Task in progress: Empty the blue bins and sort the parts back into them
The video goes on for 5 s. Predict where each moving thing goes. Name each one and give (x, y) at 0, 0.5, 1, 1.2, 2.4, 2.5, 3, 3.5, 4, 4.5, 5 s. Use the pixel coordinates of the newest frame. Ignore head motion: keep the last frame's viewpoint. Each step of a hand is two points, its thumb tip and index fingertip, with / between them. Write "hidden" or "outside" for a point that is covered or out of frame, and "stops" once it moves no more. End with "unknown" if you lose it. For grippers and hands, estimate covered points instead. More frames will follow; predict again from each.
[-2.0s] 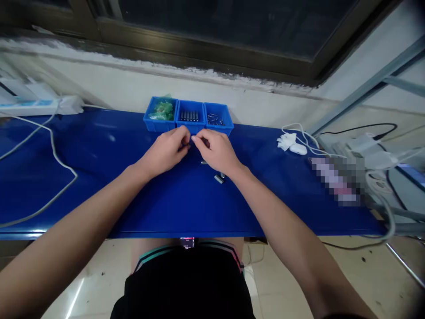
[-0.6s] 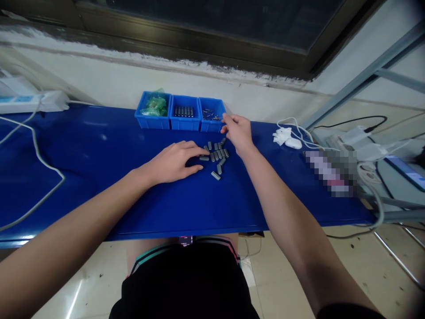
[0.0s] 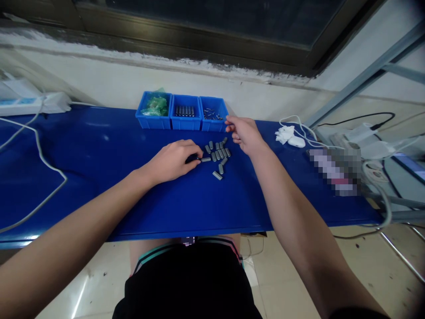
gray metal sleeve: hidden hidden (194, 151) (189, 138) (187, 110) (182, 111) hidden hidden hidden hidden hidden
left hand: (198, 160)/(201, 159) (200, 159)/(204, 149) (195, 154)/(195, 150) (189, 134)/(188, 124) (187, 136)/(189, 136) (189, 137)/(191, 137) (194, 141)/(195, 143) (194, 141)/(195, 143) (201, 156)/(202, 152) (188, 142)/(188, 137) (187, 139)/(187, 136)
right hand: (226, 115)/(227, 122) (226, 115)/(226, 121) (215, 123)/(214, 122) (196, 143)/(191, 125) (192, 119)/(189, 116) (188, 119)/(185, 115) (183, 119)/(182, 120) (179, 118)/(181, 118) (204, 136)/(200, 138) (204, 150)/(197, 149) (202, 151)/(198, 146)

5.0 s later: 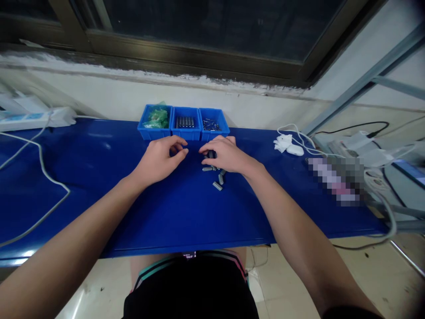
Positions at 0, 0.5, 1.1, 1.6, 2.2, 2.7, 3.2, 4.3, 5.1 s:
gray metal sleeve: hidden (208, 156) (204, 156) (189, 154) (188, 152) (190, 150) (188, 121) hidden hidden
left hand: (187, 150)/(187, 146) (188, 150)/(187, 147) (192, 155)/(191, 151) (196, 150)/(189, 162) (198, 147)/(189, 158) (193, 148)/(190, 160) (190, 143)/(189, 153) (191, 149)/(191, 154) (187, 142)/(184, 146)
right hand: (202, 161)/(199, 155) (207, 161)/(205, 157) (207, 163)/(201, 158) (190, 159)/(185, 152) (191, 154)/(187, 148) (190, 157)/(186, 149) (187, 126)/(187, 123) (189, 118)/(184, 122) (197, 167)/(194, 169)

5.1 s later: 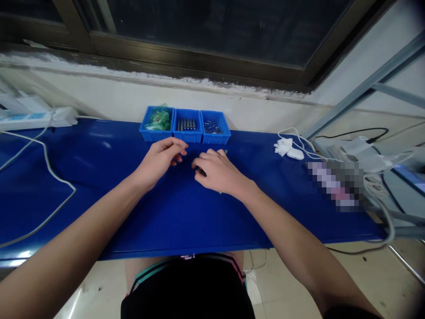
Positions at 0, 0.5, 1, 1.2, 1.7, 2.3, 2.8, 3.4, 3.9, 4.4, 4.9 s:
gray metal sleeve: (200, 171) (201, 166) (194, 125) (187, 120) hidden hidden hidden hidden hidden hidden hidden
gray metal sleeve: (224, 152) (224, 152) (224, 152) (224, 152) (224, 152) (224, 152) (225, 152) (194, 119) (191, 126) (191, 124) hidden
left hand: (189, 146)/(186, 149) (199, 153)/(199, 155) (183, 159)/(184, 157) (186, 163)/(187, 161) (188, 172)/(191, 168) (185, 169)/(192, 166) (186, 167)/(194, 162) (186, 166)/(193, 163) (188, 170)/(195, 168) stops
right hand: (198, 170)/(195, 171) (197, 174)/(204, 173) (195, 129)/(190, 128) (190, 124)/(188, 126) (193, 132)/(195, 133) (189, 112)/(193, 119) (223, 148)/(232, 153) (195, 112)/(208, 123) (194, 120)/(196, 124) (195, 126)/(198, 129) (197, 128)/(197, 129)

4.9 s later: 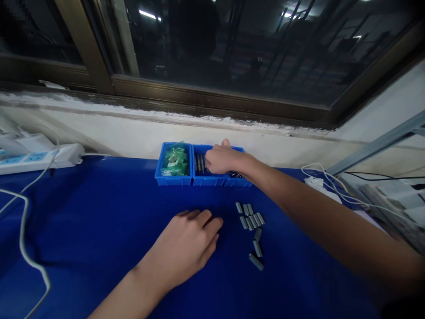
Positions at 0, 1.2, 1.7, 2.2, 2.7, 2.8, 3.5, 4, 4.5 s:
gray metal sleeve: (256, 261) (256, 261) (238, 231) (220, 201) (212, 165) (211, 165) (209, 165) (212, 164) hidden
left hand: (214, 232)/(221, 225) (216, 231)/(220, 217) (262, 269)/(249, 248) (226, 203)/(210, 201) (212, 197)/(212, 205) (210, 198)/(210, 205) (212, 203)/(210, 207) (222, 215)/(219, 216) (227, 221)/(223, 220)
right hand: (216, 167)/(218, 170) (259, 251)/(247, 211) (271, 253)/(255, 248) (226, 210)/(211, 197) (211, 170)/(205, 163) (210, 171)/(203, 162) (214, 170)/(209, 164) (217, 168)/(216, 168) (221, 162)/(211, 164)

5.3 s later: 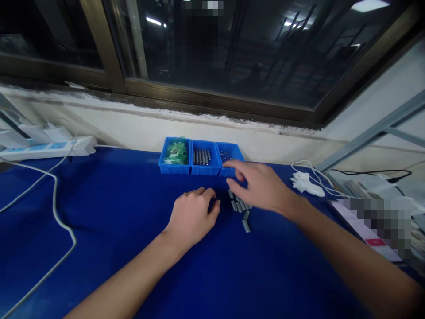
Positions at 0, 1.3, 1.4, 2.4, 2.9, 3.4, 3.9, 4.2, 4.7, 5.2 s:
gray metal sleeve: (231, 194) (230, 194) (230, 196) (215, 201) (208, 204) (189, 206) (188, 206) hidden hidden hidden
gray metal sleeve: (236, 195) (236, 195) (236, 195) (221, 200) (213, 203) (195, 206) (193, 205) hidden hidden hidden
gray metal sleeve: (240, 195) (240, 195) (240, 195) (226, 201) (218, 204) (200, 207) (197, 204) hidden hidden hidden
gray metal sleeve: (234, 206) (234, 206) (234, 206) (234, 206) (219, 204) (201, 207) (197, 206) stops
gray metal sleeve: (239, 206) (239, 206) (239, 206) (239, 206) (225, 206) (208, 206) (200, 206) stops
gray metal sleeve: (243, 206) (243, 206) (243, 206) (243, 206) (228, 205) (212, 204) (203, 207) stops
gray metal sleeve: (246, 205) (246, 205) (246, 205) (246, 205) (233, 204) (218, 203) (208, 207) stops
gray metal sleeve: (249, 203) (249, 203) (249, 203) (247, 202) (237, 204) (222, 203) (212, 205) stops
gray metal sleeve: (246, 214) (245, 215) (245, 216) (250, 202) (239, 203) (224, 203) (216, 204) stops
gray metal sleeve: (246, 226) (251, 218) (251, 218) (256, 202) (246, 203) (236, 203) (226, 203) (220, 202) stops
left hand: (214, 201)/(213, 200) (226, 194)/(231, 189) (226, 193)/(233, 190) (222, 194)/(220, 199) (219, 212)/(219, 200) (198, 212)/(202, 196) (208, 209)/(201, 186) (205, 205)/(203, 185) (196, 199)/(192, 186) (192, 197)/(189, 185)
right hand: (229, 178)/(222, 166) (246, 221)/(246, 219) (244, 221)/(246, 219) (252, 209)/(246, 200) (240, 209)/(235, 205) (223, 213)/(221, 203) (224, 162)/(222, 159) (213, 162)/(213, 158) (215, 161)/(211, 159) (216, 163)/(209, 163)

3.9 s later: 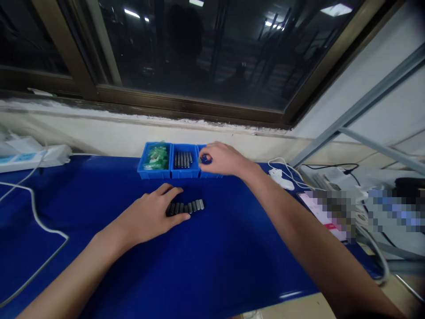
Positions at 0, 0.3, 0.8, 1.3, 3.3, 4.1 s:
left hand: (187, 212)/(183, 190) (183, 209)/(183, 189) (177, 203)/(174, 191) (173, 201)/(170, 190) (177, 205)/(175, 194) (176, 217)/(177, 197)
right hand: (202, 166)/(201, 164) (194, 166)/(195, 162) (196, 164)/(194, 163) (197, 166)/(191, 166) (198, 166)/(194, 165) (188, 198)/(185, 186)

